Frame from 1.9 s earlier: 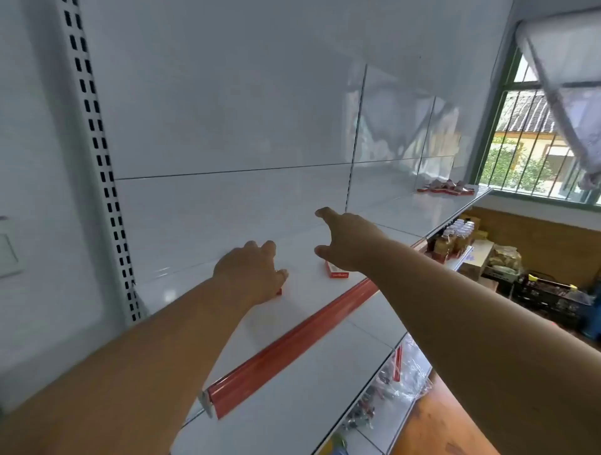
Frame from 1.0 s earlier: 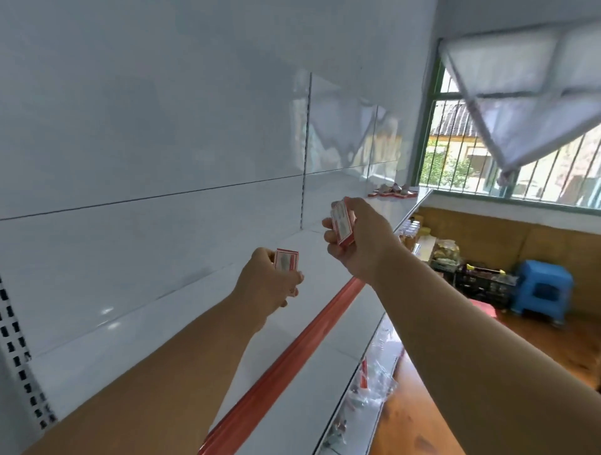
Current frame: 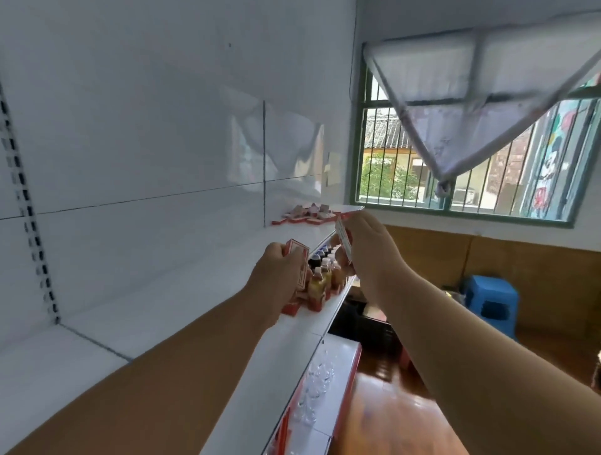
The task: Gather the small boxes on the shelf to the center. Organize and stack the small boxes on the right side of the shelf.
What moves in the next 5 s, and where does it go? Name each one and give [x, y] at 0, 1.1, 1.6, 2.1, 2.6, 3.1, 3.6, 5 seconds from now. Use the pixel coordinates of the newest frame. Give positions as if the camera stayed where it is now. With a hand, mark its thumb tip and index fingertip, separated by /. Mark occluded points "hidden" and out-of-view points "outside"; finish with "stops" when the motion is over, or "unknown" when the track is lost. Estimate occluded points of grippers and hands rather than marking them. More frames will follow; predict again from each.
small red-and-white staple box: [299, 261] [353, 195] [336, 197] [329, 201] hidden hidden hidden hidden
small red-and-white staple box: [344, 239] [365, 193] [340, 196] [330, 200] hidden hidden hidden hidden
small red-and-white staple box: hidden hidden hidden hidden hidden [326, 209] [311, 202] [329, 188]
left hand: [294, 249]/[298, 253] [351, 195]/[349, 191] [334, 197]/[329, 192] [330, 202]/[326, 202] [323, 204]/[316, 202] [330, 210]/[326, 209] [308, 197]/[309, 201] [331, 191]/[326, 181]
right hand: [347, 223]/[333, 227] [362, 190]/[361, 186] [336, 196]/[333, 192] [329, 202]/[324, 202] [323, 204]/[316, 200] [321, 204]/[313, 201] [322, 204]/[320, 204] [335, 185]/[334, 186]

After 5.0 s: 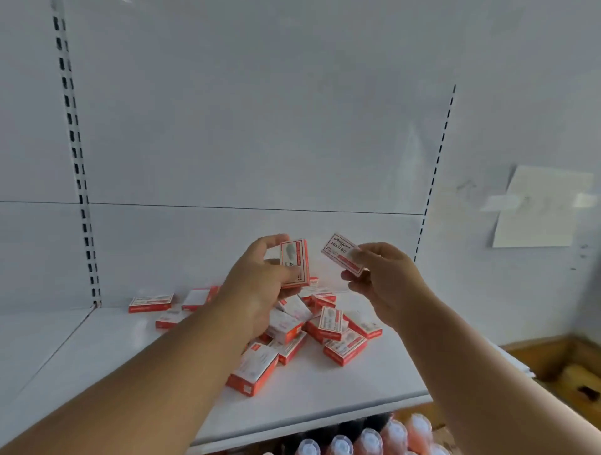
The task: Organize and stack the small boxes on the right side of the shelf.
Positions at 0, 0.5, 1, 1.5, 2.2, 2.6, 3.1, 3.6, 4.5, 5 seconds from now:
small red-and-white staple box: [295, 263] [410, 276] [400, 295] stops
small red-and-white staple box: [344, 254] [432, 277] [412, 293] stops
small red-and-white staple box: hidden hidden hidden hidden [332, 298] [339, 278] [349, 254] [402, 287] [438, 309] [426, 308]
small red-and-white staple box: hidden hidden hidden hidden [371, 332] [360, 296] [383, 252] [447, 288] [443, 311] [438, 307]
left hand: [298, 272]/[292, 237] [413, 278]/[408, 262] [402, 288]/[395, 289] [388, 283]/[386, 273] [326, 294]/[323, 288] [326, 289]/[322, 285] [347, 262]/[341, 250] [399, 296]/[393, 287] [455, 327]/[429, 297] [431, 316]/[419, 298]
right hand: [351, 256]/[352, 257] [435, 282]/[426, 265] [421, 288]/[416, 288] [413, 275]/[408, 275] [352, 313]/[354, 303] [356, 285]/[354, 278] [378, 238]/[379, 233] [436, 278]/[425, 279] [438, 300]/[439, 297] [438, 298]/[436, 299]

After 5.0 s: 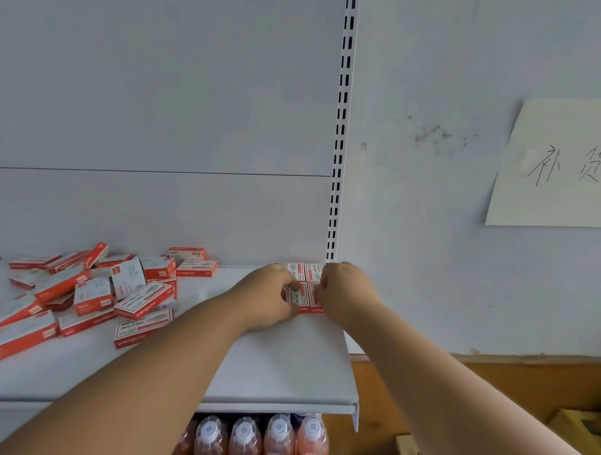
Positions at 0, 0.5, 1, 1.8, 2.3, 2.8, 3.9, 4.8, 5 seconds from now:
small red-and-white staple box: [144, 299] [144, 299] [144, 299] [158, 287] [222, 257] [289, 254] hidden [296, 267] [296, 267]
small red-and-white staple box: [144, 327] [144, 327] [144, 327] [150, 321] [244, 253] [316, 256] hidden [315, 269] [315, 269]
white box with red sides: hidden hidden hidden hidden [131, 279] [131, 279] [131, 279] [135, 278] [129, 260]
left hand: [297, 307]/[300, 284] [230, 292]/[241, 272] [120, 304]/[132, 292] [134, 292]/[146, 275] [205, 268]/[204, 252] [283, 258]/[284, 242] [237, 269]/[238, 261] [134, 276]/[133, 261] [128, 265]/[142, 238]
right hand: [325, 285]/[324, 286] [263, 269]/[270, 268] [145, 305]/[162, 288] [156, 322]/[172, 315] [246, 266]/[249, 263] [318, 256]/[328, 253] [269, 252]/[272, 258] [132, 298]/[154, 292] [142, 297]/[141, 304]

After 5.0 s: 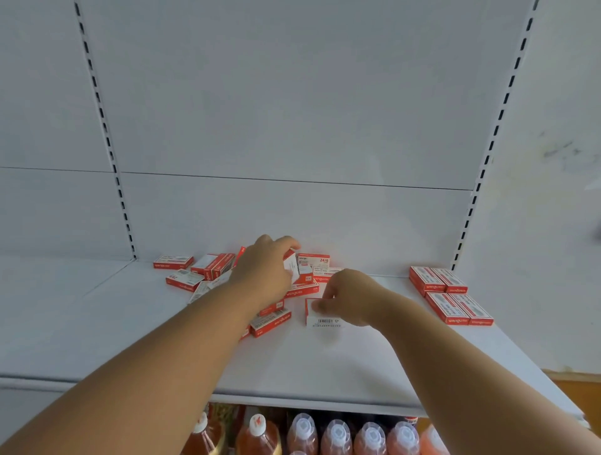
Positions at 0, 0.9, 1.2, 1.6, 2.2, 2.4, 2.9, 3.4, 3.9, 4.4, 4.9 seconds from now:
white box with red sides: [290, 265] [241, 271] [190, 277] [98, 257] [121, 266] [125, 265] [122, 264] stops
white box with red sides: hidden [294, 272] [247, 272] [138, 251] [140, 268] stops
small red-and-white staple box: [173, 262] [173, 262] [173, 262] [173, 262] [173, 262] [173, 262] [173, 262] [185, 264] [173, 229] [188, 229] [352, 257]
small red-and-white staple box: [185, 280] [185, 280] [185, 280] [185, 280] [185, 280] [185, 280] [185, 280] [173, 279] [203, 231] [224, 224] [397, 254]
left hand: [291, 270]/[300, 245] [228, 267]/[236, 249] [179, 276]/[177, 262] [84, 255]/[86, 235] [108, 257]/[110, 259] [111, 256]/[111, 256] [136, 247]/[142, 243] [167, 259]/[175, 253] [175, 235]/[174, 223] [190, 229]/[198, 221] [346, 247]/[358, 249]
right hand: [316, 302]/[329, 310] [296, 247]/[268, 266] [246, 256]/[233, 269] [138, 250]/[151, 237] [150, 262]/[146, 264] [153, 257]/[151, 257] [170, 258]/[178, 260] [166, 280]/[183, 271] [199, 225]/[205, 223] [220, 227]/[224, 212] [407, 246]/[397, 236]

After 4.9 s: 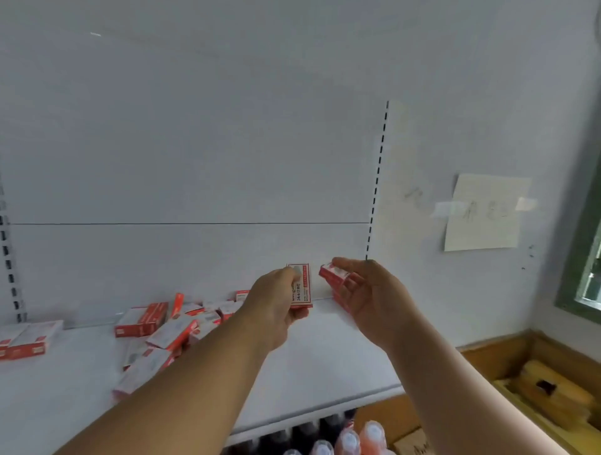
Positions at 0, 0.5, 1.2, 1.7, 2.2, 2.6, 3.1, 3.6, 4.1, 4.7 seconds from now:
small red-and-white staple box: [300, 285] [378, 295] [365, 312] stops
small red-and-white staple box: [336, 277] [408, 296] [383, 309] stops
white box with red sides: hidden hidden [212, 329] [212, 329] [197, 327] [186, 326] [153, 287] [7, 348] outside outside
white box with red sides: hidden hidden [241, 335] [241, 335] [223, 335] [208, 336] [204, 281] [69, 322] outside outside
left hand: [294, 278]/[304, 277] [375, 293]/[374, 287] [372, 308]/[359, 312] [348, 301]/[339, 297] [235, 313]/[239, 299] [192, 332]/[174, 309] [153, 279]/[153, 273] [4, 349]/[5, 336] outside outside
right hand: [342, 269]/[333, 263] [412, 292]/[415, 284] [384, 302]/[381, 302] [367, 282]/[365, 284] [261, 297]/[263, 301] [203, 339]/[217, 320] [190, 289]/[191, 279] [70, 318]/[80, 304] [5, 360]/[29, 359] outside/[12, 344]

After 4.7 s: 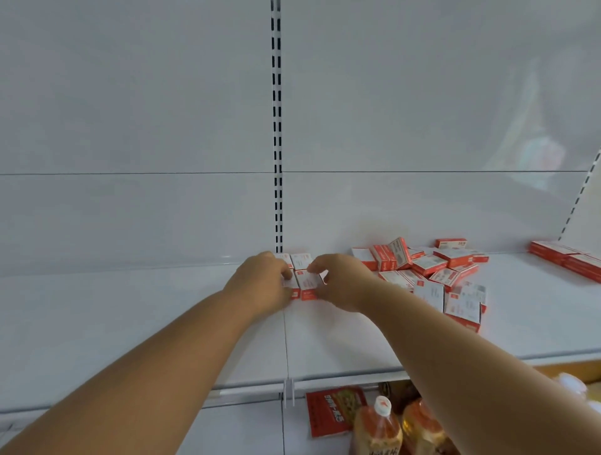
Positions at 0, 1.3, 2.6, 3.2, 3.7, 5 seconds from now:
small red-and-white staple box: [400, 252] [389, 226] [453, 229] outside outside [559, 244]
small red-and-white staple box: hidden hidden [521, 237] outside outside hidden
left hand: [293, 288]/[294, 274] [394, 221]/[385, 216] [458, 228]/[449, 217] outside outside [553, 234]/[539, 229]
right hand: [314, 286]/[308, 267] [425, 228]/[419, 221] [497, 242]/[491, 230] outside outside [565, 229]/[575, 230]

